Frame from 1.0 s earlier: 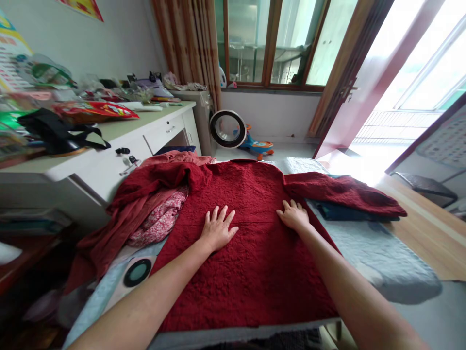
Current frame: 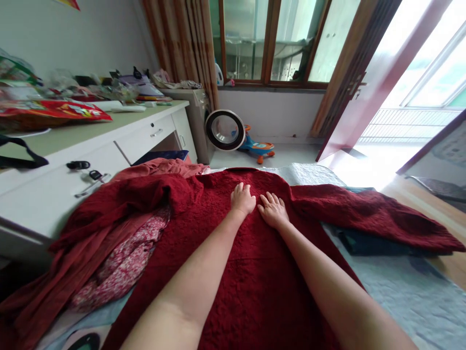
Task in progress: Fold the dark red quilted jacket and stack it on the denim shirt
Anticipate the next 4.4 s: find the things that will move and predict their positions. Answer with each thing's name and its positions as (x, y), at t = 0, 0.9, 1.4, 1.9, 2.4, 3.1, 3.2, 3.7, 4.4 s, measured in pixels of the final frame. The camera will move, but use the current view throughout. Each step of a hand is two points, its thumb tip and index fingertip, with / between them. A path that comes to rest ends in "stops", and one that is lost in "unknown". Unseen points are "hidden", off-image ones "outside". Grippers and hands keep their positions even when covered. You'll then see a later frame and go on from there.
right hand: (258, 205)/(261, 196) (310, 179)/(310, 179) (298, 195)/(298, 190) (311, 187)/(311, 187) (316, 176)/(317, 178) (261, 187)/(262, 181) (264, 184)/(266, 181) (266, 175)/(267, 176) (255, 184)/(259, 178)

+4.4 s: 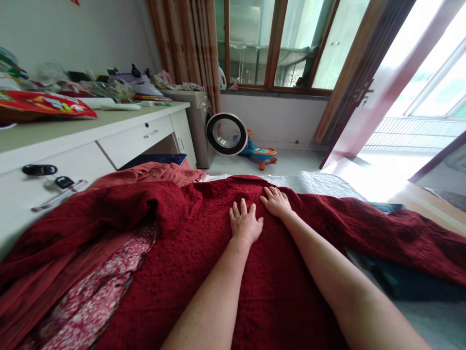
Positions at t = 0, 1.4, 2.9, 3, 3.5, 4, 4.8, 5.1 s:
dark red quilted jacket: (256, 261) (240, 260) (249, 263) stops
left hand: (262, 219)/(253, 204) (211, 191)/(211, 185) (235, 198)/(228, 187) (234, 198)/(228, 187) (217, 204)/(214, 194) (235, 214)/(231, 200) (240, 315)/(243, 273) outside/(248, 306)
right hand: (261, 196)/(264, 188) (238, 225)/(236, 211) (239, 222)/(242, 205) (239, 221)/(243, 204) (239, 221)/(243, 204) (242, 216)/(247, 203) (246, 240)/(249, 220) (266, 298)/(261, 263)

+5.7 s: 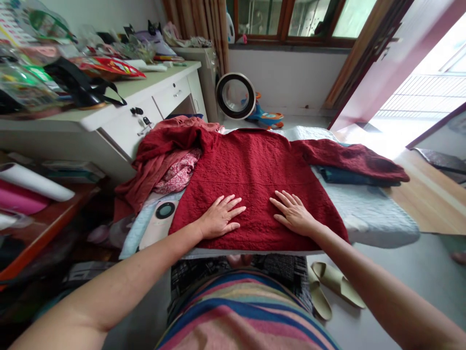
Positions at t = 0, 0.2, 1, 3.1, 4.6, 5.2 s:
left hand: (239, 225)/(246, 209) (233, 231)/(241, 213) (255, 163)/(256, 156) (238, 131)/(236, 129) (243, 137)/(238, 134) (245, 142)/(241, 136)
right hand: (275, 214)/(270, 199) (280, 225)/(274, 206) (264, 162)/(265, 153) (271, 130)/(270, 129) (263, 137)/(268, 134) (269, 141)/(274, 137)

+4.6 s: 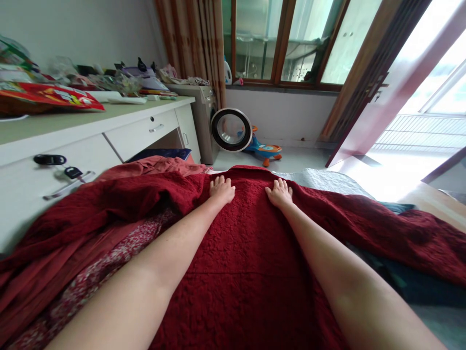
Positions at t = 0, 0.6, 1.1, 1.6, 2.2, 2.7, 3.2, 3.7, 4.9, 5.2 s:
dark red quilted jacket: (249, 248) (250, 248) (250, 248) (250, 248) (250, 248) (250, 245) (252, 240) (256, 264) (253, 247) (250, 247)
left hand: (237, 187)/(231, 181) (239, 195)/(234, 185) (253, 197)/(253, 187) (236, 187)/(227, 178) (262, 250)/(253, 224) (264, 264)/(257, 234) (263, 264)/(256, 234) (235, 227)/(234, 201) (240, 188)/(234, 170) (241, 203)/(236, 192)
right hand: (265, 188)/(272, 181) (274, 193)/(279, 187) (255, 199)/(256, 189) (255, 199)/(256, 188) (259, 200)/(258, 197) (274, 186)/(274, 176) (271, 183)/(272, 180) (284, 226)/(273, 218) (266, 186)/(272, 173) (256, 196)/(258, 188)

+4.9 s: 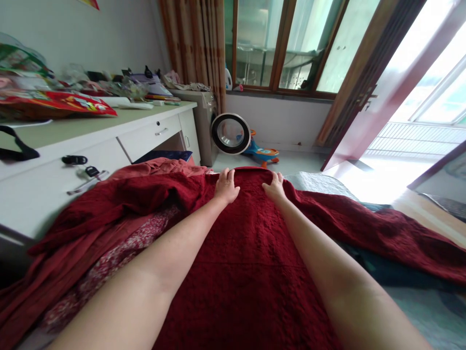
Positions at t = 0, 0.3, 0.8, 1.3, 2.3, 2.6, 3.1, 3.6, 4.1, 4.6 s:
left hand: (238, 188)/(233, 171) (239, 201)/(234, 191) (240, 192)/(243, 184) (241, 192)/(241, 183) (243, 200)/(239, 189) (233, 210)/(229, 197) (244, 240)/(241, 223) (221, 274)/(219, 247) outside/(249, 300) outside/(170, 299)
right hand: (262, 186)/(267, 175) (253, 195)/(254, 188) (242, 196)/(244, 186) (243, 196)/(245, 185) (261, 190)/(266, 184) (267, 200)/(270, 193) (254, 233)/(257, 217) (288, 247)/(291, 232) (269, 319)/(270, 281) (306, 348)/(304, 303)

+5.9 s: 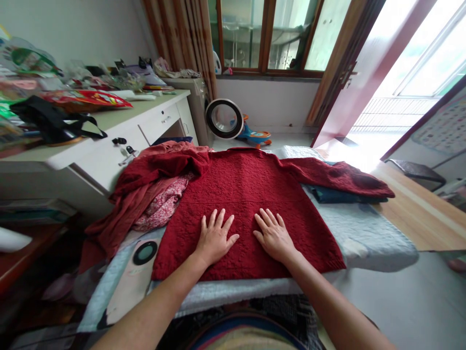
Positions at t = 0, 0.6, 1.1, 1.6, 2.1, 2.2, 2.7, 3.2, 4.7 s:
left hand: (237, 236)/(233, 217) (232, 255)/(235, 230) (205, 222)/(202, 209) (200, 223)/(195, 207) (183, 204)/(187, 197) (184, 205)/(189, 199) (203, 189)/(211, 182) (202, 174)/(202, 174) (242, 203)/(240, 192)
right hand: (256, 229)/(257, 214) (294, 230)/(292, 218) (310, 213)/(311, 215) (312, 207)/(312, 212) (302, 199)/(303, 194) (299, 195)/(297, 188) (295, 185)/(290, 183) (259, 188)/(260, 182) unknown

